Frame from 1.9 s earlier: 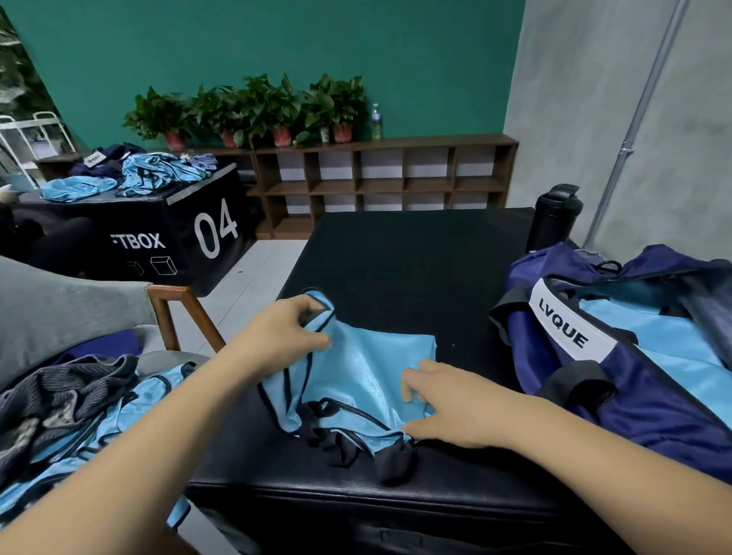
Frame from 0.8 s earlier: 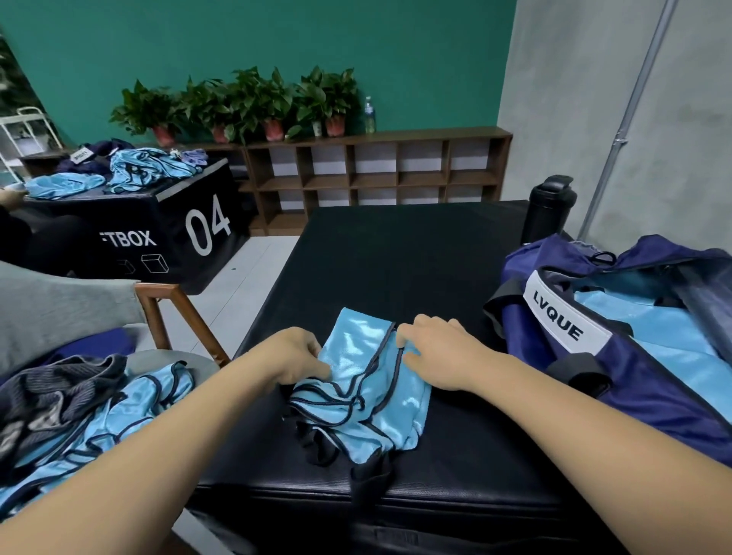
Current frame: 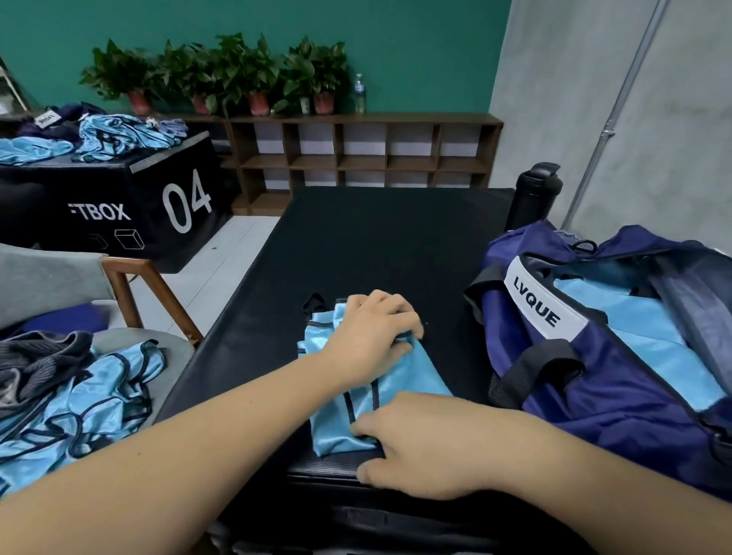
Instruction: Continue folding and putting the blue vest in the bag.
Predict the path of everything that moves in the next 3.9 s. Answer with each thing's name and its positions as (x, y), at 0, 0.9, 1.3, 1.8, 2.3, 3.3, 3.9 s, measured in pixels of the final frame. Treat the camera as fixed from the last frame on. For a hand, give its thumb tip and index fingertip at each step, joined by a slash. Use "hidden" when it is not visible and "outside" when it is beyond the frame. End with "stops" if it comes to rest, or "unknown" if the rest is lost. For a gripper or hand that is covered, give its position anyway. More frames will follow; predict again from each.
light blue vest with black trim: (372, 383) (378, 367) (375, 370) (367, 361) (374, 370) (383, 398) (413, 402)
left hand: (404, 345)/(416, 337) (379, 450)/(381, 429) (352, 404)/(350, 402) (345, 358)/(346, 334) (339, 322)/(331, 356) (321, 332)/(301, 354) (339, 338)/(322, 361)
right hand: (361, 463)/(385, 453) (427, 460)/(399, 401) (413, 416)/(411, 392) (408, 323)/(433, 351) (421, 334)/(440, 358) (363, 391)/(387, 378) (391, 393)/(420, 367)

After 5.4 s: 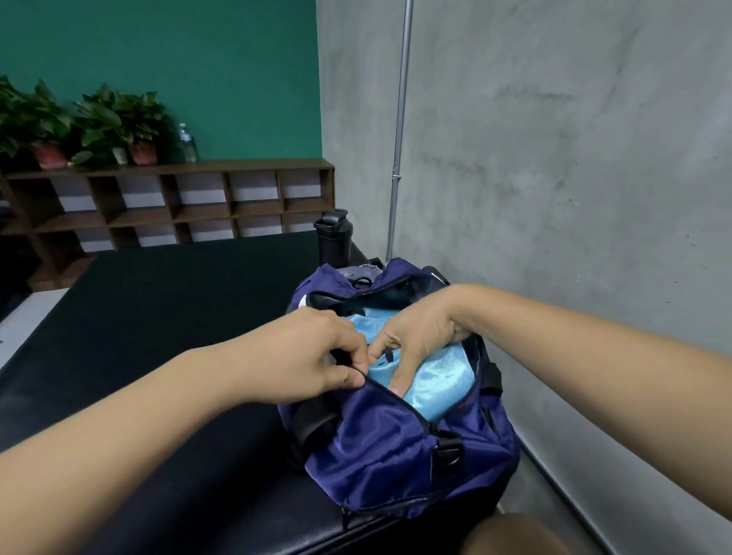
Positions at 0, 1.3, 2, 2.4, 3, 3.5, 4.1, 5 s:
light blue vest with black trim: (426, 372) (401, 360) (401, 360) (401, 360) hidden hidden hidden hidden
navy LVQUE duffel bag: (398, 395) (400, 395) (219, 402) stops
left hand: (362, 378)/(358, 377) (381, 349)/(394, 348) (33, 449)/(48, 441) outside outside outside unknown
right hand: (391, 400)/(372, 385) (418, 277)/(443, 282) (105, 422)/(123, 432) (5, 505)/(4, 521) (15, 526)/(7, 542) (20, 523)/(14, 538) outside unknown

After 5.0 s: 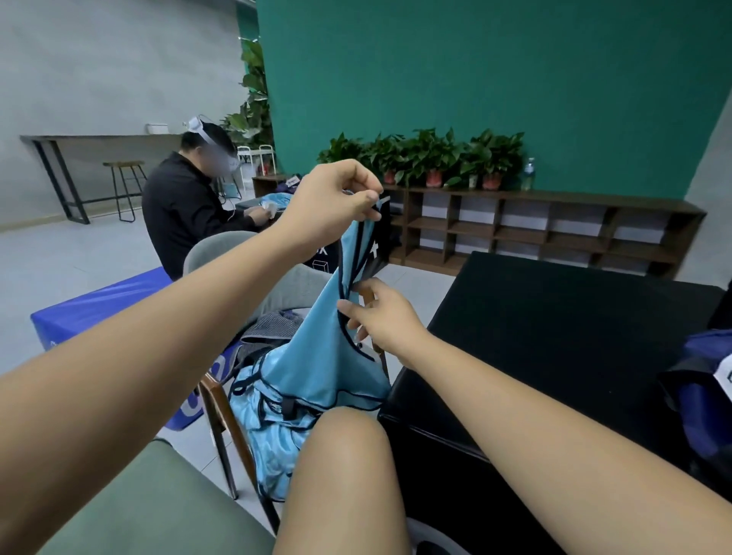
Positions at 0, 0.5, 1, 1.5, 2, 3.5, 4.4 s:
light blue vest with black trim: (320, 360) (314, 373) (314, 352) (321, 356) (323, 349) (414, 271) outside
gray ribbed towel: (270, 332) (270, 332) (287, 325) (291, 336) (304, 317) hidden (374, 337)
left hand: (367, 195)/(371, 195) (313, 269)/(316, 269) (284, 341)/(271, 318) (290, 350)/(286, 332) (311, 299)/(311, 296) (380, 288)/(388, 271) outside
right hand: (340, 302)/(352, 290) (365, 302)/(359, 305) (355, 322)/(352, 326) (362, 329)/(361, 335) (375, 324)/(371, 328) (450, 185)/(445, 195) outside

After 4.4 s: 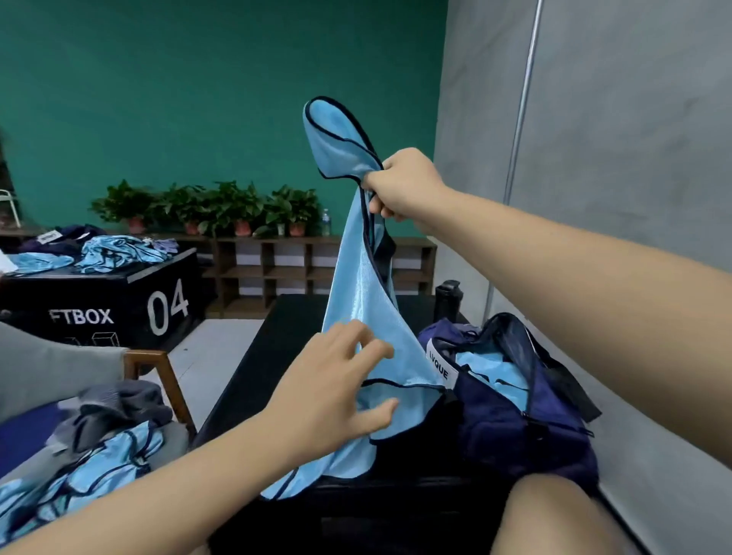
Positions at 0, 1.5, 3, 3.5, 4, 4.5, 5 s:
light blue vest with black trim: (366, 326) (337, 353) (321, 373) (323, 377) (335, 364) (337, 367) (324, 340)
left hand: (390, 404)/(385, 361) (266, 298)/(305, 316) (330, 248)/(333, 251) (339, 258)/(345, 258) (296, 282)/(294, 244) (238, 219)/(236, 224) (194, 193)/(204, 177)
right hand: (377, 189)/(372, 201) (413, 199)/(404, 213) (346, 287)/(339, 274) (348, 259)/(377, 294) (414, 205)/(422, 220) (442, 201)/(443, 214) (460, 160)/(452, 152)

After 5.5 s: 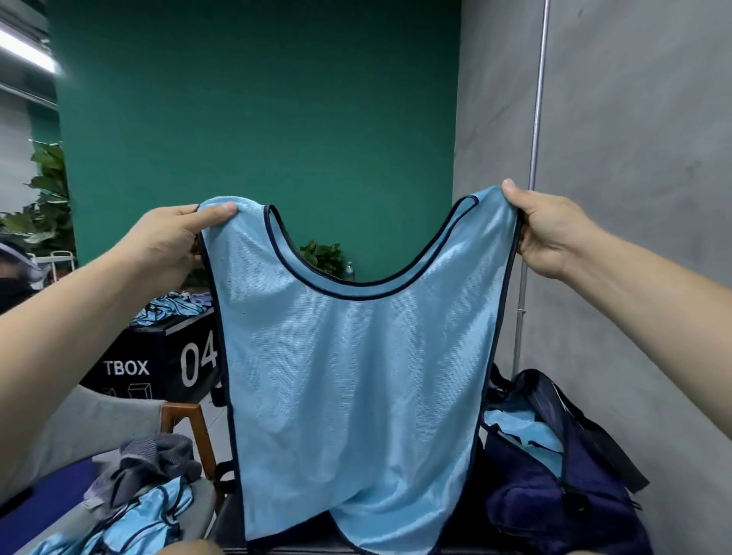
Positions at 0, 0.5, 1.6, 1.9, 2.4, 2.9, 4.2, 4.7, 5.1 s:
light blue vest with black trim: (357, 389) (361, 381) (359, 425) (352, 442) (351, 460) (352, 449) (347, 460) (349, 467) (349, 473)
left hand: (239, 206)/(241, 215) (233, 162)/(235, 180) (263, 253)/(244, 261) (269, 292)/(256, 302) (281, 328)/(278, 333) (289, 307)/(288, 312) (286, 440)/(284, 443) (264, 497)/(273, 499) (279, 456)/(260, 463)
right hand: (497, 183)/(490, 194) (511, 147)/(505, 169) (460, 251)/(464, 256) (435, 287)/(438, 291) (414, 324)/(416, 324) (419, 313)/(420, 313) (409, 455)/(418, 460) (435, 496)/(427, 463) (420, 467)/(424, 455)

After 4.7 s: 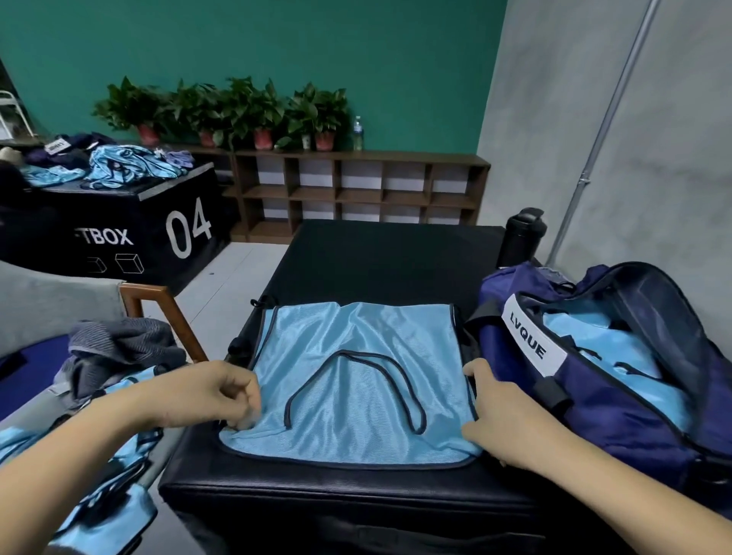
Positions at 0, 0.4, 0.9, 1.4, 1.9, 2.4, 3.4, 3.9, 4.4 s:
light blue vest with black trim: (357, 383) (357, 384) (330, 393) (316, 402) (321, 409) (327, 418) (327, 400) (341, 380) (348, 378)
left hand: (240, 417)/(252, 421) (264, 357)/(241, 364) (251, 342)/(238, 349) (261, 324)/(255, 328) (324, 300)/(312, 296) (324, 287)/(307, 292) (268, 318)/(257, 322) (325, 295)/(321, 280) (322, 425)/(325, 413)
right hand: (476, 425)/(466, 382) (454, 384)/(460, 368) (426, 421)/(429, 424) (444, 397)/(421, 380) (433, 427)/(436, 426) (435, 428)/(433, 421) (441, 424)/(437, 417) (419, 448)/(419, 434) (440, 485)/(422, 441)

